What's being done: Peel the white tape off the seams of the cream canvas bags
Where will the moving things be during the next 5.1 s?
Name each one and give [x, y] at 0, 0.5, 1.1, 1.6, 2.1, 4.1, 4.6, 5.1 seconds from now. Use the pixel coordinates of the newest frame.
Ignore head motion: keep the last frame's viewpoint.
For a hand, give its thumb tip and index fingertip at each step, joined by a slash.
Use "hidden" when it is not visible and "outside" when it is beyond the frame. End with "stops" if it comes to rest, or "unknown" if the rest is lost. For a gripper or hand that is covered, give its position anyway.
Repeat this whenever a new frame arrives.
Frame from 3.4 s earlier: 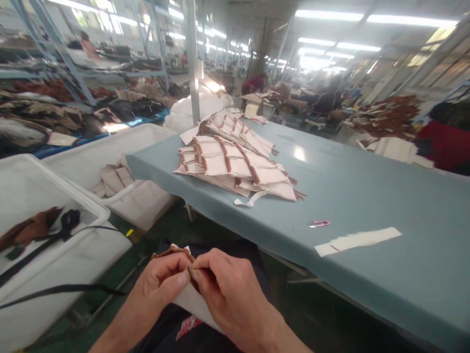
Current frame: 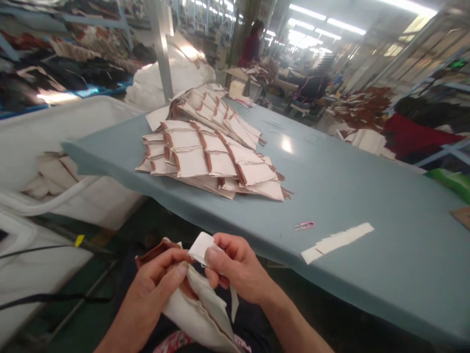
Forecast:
cream canvas bag with brown lining: [192, 302] [145, 314] [164, 291] [173, 324] hidden hidden [145, 286] [168, 309]
white tape strip: [211, 259] [179, 279] [186, 270] [190, 277] [188, 282] [178, 264] [176, 281] [184, 269]
left hand: [192, 260]/[193, 264] [158, 291]/[150, 266] [175, 274]/[179, 270] [169, 271]/[147, 294] unknown
right hand: [205, 248]/[207, 263] [168, 279]/[171, 304] [185, 270]/[191, 298] [196, 278]/[199, 301] [184, 268]/[203, 283] [209, 271]/[197, 272] [205, 280]/[176, 308] [223, 266]/[172, 240]

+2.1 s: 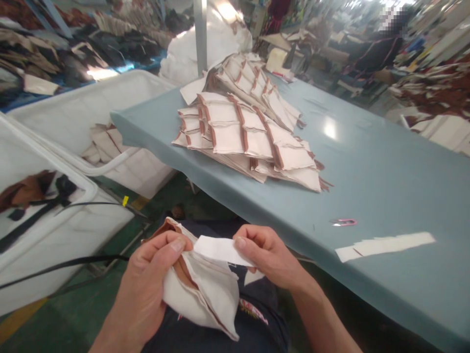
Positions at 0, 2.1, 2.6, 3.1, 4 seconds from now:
cream canvas bag with brown lining: hidden hidden [181, 247] [204, 270] [210, 281]
white tape strip: [224, 251] [221, 234] [218, 249] [225, 239] [215, 244]
right hand: [229, 237]/[239, 256] [253, 246]/[231, 244] [258, 253]/[220, 272] [281, 242]/[216, 208] [257, 269]/[215, 218]

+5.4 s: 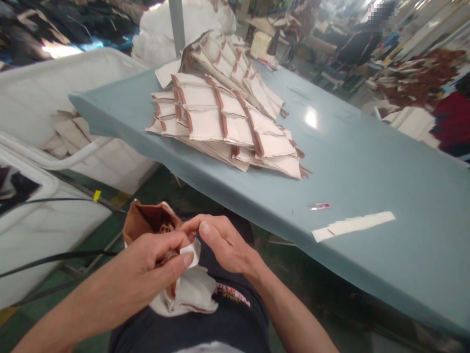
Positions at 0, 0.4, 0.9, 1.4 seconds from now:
cream canvas bag with brown lining: [173, 270] [170, 273] [174, 272] [178, 257]
white tape strip: [191, 253] [194, 258] [197, 249] [225, 223]
left hand: [197, 252]/[178, 275] [192, 255]/[170, 276] [190, 249]/[177, 269] [197, 243]/[196, 239]
right hand: [195, 228]/[176, 243] [179, 248]/[193, 253] [183, 250]/[201, 253] [216, 190]/[224, 210]

